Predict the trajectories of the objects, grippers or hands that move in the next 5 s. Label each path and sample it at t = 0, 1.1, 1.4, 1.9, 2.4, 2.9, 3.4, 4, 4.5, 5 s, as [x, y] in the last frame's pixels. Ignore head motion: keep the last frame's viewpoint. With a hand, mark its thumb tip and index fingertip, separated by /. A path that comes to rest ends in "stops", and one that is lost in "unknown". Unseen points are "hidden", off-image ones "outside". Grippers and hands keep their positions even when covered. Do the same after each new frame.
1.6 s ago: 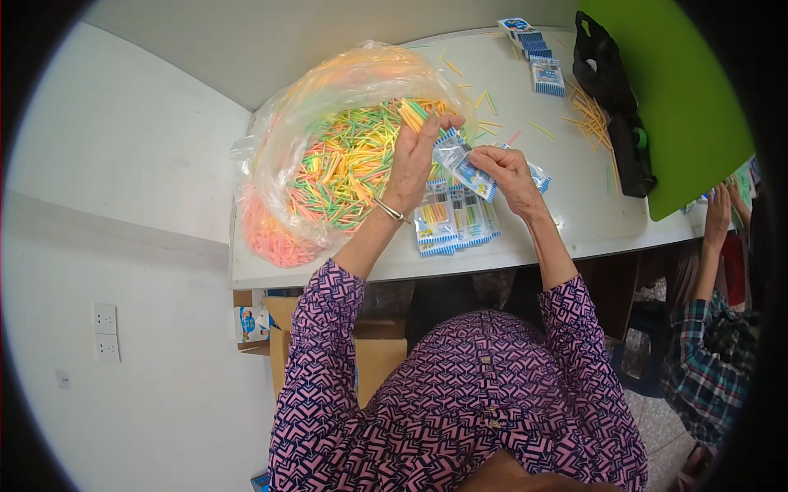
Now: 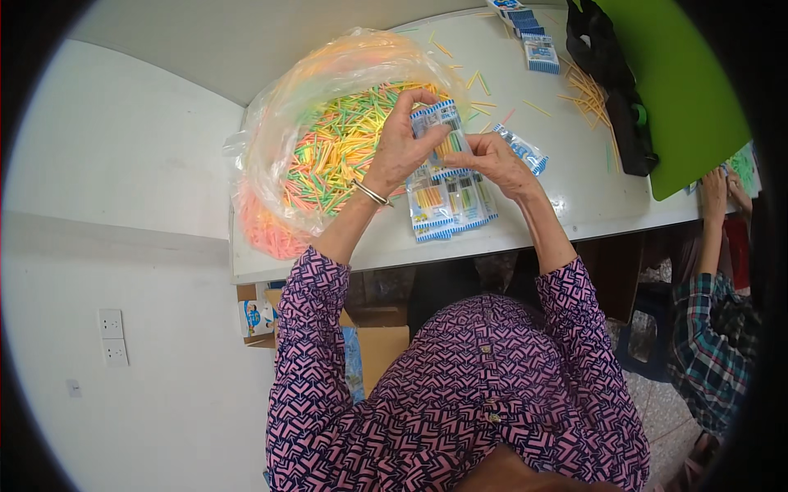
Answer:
blue and clear candy packet: [441, 135] [451, 195] [463, 190] [468, 194] hidden hidden hidden hidden hidden hidden
stack of filled blue candy packets: [451, 204] [456, 199] [467, 195] [469, 187] [384, 213] [370, 209] [294, 269] [340, 395] [344, 383] [344, 383]
bunch of yellow and green candy sticks: [446, 144] [454, 204] [467, 200] hidden hidden hidden hidden hidden hidden hidden
left hand: [451, 132]/[438, 103] [443, 211]/[421, 188] [460, 207]/[434, 180] [477, 199]/[463, 168] [411, 222]/[391, 191] [401, 202]/[383, 178] [313, 263]/[304, 247] [359, 391]/[348, 397] [342, 387]/[352, 390] [330, 382]/[307, 393]
right hand: [446, 157]/[445, 161] [464, 197]/[485, 184] [477, 197]/[485, 174] [485, 195]/[495, 156] [504, 191]/[512, 139] [355, 189]/[342, 170] [416, 96]/[416, 78] [568, 123]/[568, 109] [578, 153]/[582, 139] [519, 154]/[534, 139]

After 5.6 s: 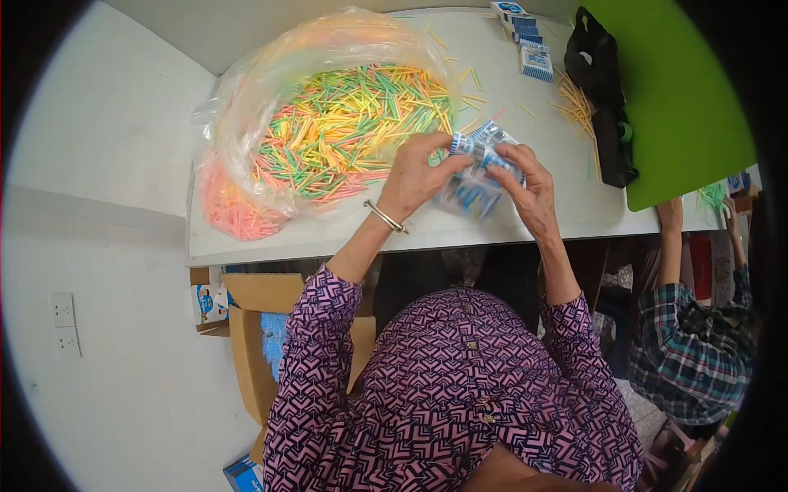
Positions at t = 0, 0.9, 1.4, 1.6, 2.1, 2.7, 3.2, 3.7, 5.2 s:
blue and clear candy packet: [483, 157] [448, 198] [460, 184] [449, 188] [439, 191] [455, 119] [382, 73] [417, 102] [435, 153]
blue and clear candy packet: [470, 194] [444, 217] stops
bunch of yellow candy sticks: hidden hidden hidden hidden hidden [343, 108] [385, 120] [366, 104] [410, 88]
left hand: [462, 166]/[456, 153] [437, 176]/[437, 172] [362, 110]/[355, 108] [344, 125]/[335, 121] [340, 127]/[342, 119] [351, 114]/[346, 119] [390, 106]/[397, 114] [378, 100]/[385, 108] [428, 95]/[437, 102]
right hand: [494, 173]/[498, 150] [461, 188]/[460, 184] [482, 182]/[484, 187] [472, 183]/[473, 190] [465, 185]/[470, 192] [471, 121]/[465, 133] [389, 74]/[382, 78] [431, 99]/[429, 110] [448, 152]/[439, 157]

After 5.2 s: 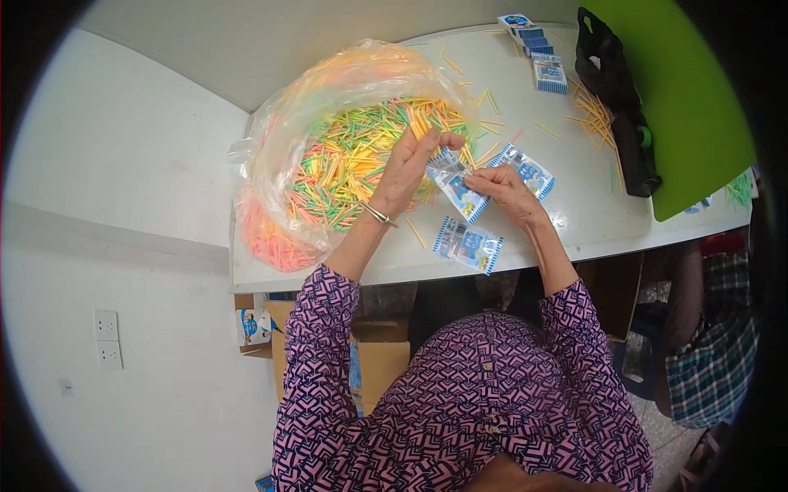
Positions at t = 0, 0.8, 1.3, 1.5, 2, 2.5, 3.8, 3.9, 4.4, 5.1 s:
blue and clear candy packet: [457, 183] [455, 172] [455, 185] [455, 186] [391, 223] [384, 231] stops
blue and clear candy packet: [522, 172] [522, 172] [522, 172] [522, 172] [520, 177] [516, 175] [467, 160] [462, 168] [461, 174] [466, 186]
bunch of yellow candy sticks: [421, 125] [455, 177] [456, 194] [457, 194] [391, 231] [385, 236] stops
bunch of yellow candy sticks: hidden hidden hidden hidden hidden hidden [379, 121] [391, 123] [416, 130] [403, 133]
left hand: [439, 130]/[451, 134] [441, 156]/[426, 129] [453, 173]/[448, 150] [456, 176]/[449, 151] [390, 205]/[385, 190] [367, 165]/[358, 153] [392, 125]/[399, 137] [402, 119]/[416, 130] [426, 132]/[435, 139] [411, 129]/[426, 135]
right hand: [468, 182]/[460, 187] [468, 171]/[459, 169] [461, 193]/[453, 189] [460, 195]/[452, 192] [525, 172]/[532, 161] [528, 168]/[533, 163] [484, 149]/[481, 147] [471, 157]/[468, 162] [466, 164]/[470, 176] [470, 175]/[477, 190]

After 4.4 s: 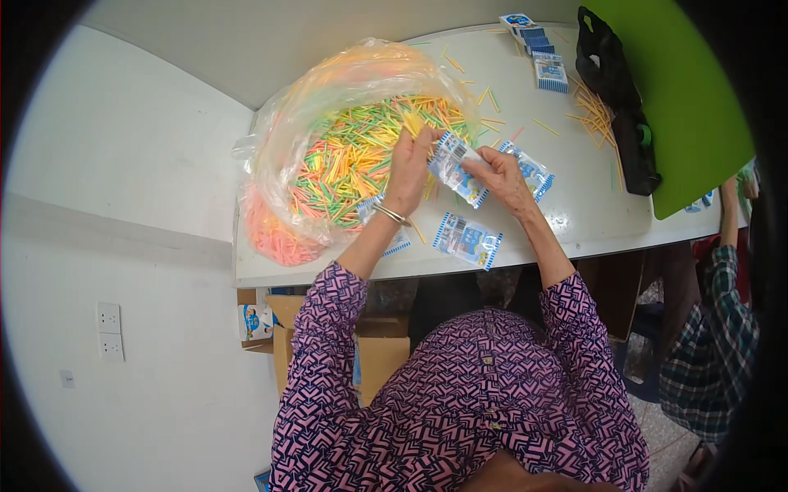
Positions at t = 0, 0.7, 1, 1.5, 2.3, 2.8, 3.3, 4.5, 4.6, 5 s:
blue and clear candy packet: [461, 170] [465, 182] [468, 188] [471, 189] [449, 165] [489, 161] [475, 170] [462, 188] [458, 188] [450, 163]
bunch of yellow candy sticks: [416, 127] [403, 129] [414, 128] [435, 146] [454, 173] [492, 169] [476, 178] [464, 195] [460, 194] [450, 172]
left hand: [426, 129]/[436, 136] [411, 126]/[426, 131] [424, 126]/[446, 131] [448, 160]/[460, 152] [435, 150]/[434, 133] [401, 161]/[387, 159] [403, 159]/[389, 160] [426, 163]/[421, 156] [432, 163]/[429, 157] [432, 122]/[437, 121]
right hand: [466, 161]/[470, 172] [470, 171]/[477, 186] [473, 178]/[471, 191] [475, 181]/[465, 186] [456, 172]/[450, 169] [493, 165]/[485, 162] [479, 173]/[471, 172] [466, 188]/[463, 194] [463, 190]/[460, 194] [451, 165]/[443, 167]

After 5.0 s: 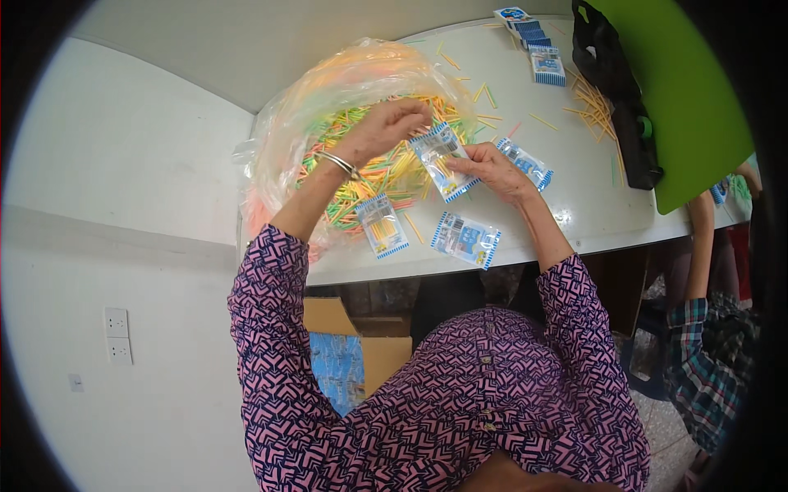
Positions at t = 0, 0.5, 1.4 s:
blue and clear candy packet: [445, 161] [458, 171] [378, 214]
bunch of yellow candy sticks: [447, 170] [460, 180] hidden
left hand: [425, 120]/[432, 119] [446, 147]/[450, 134] [428, 221]/[425, 197]
right hand: [448, 163]/[440, 166] [459, 169]/[452, 171] [476, 236]/[476, 220]

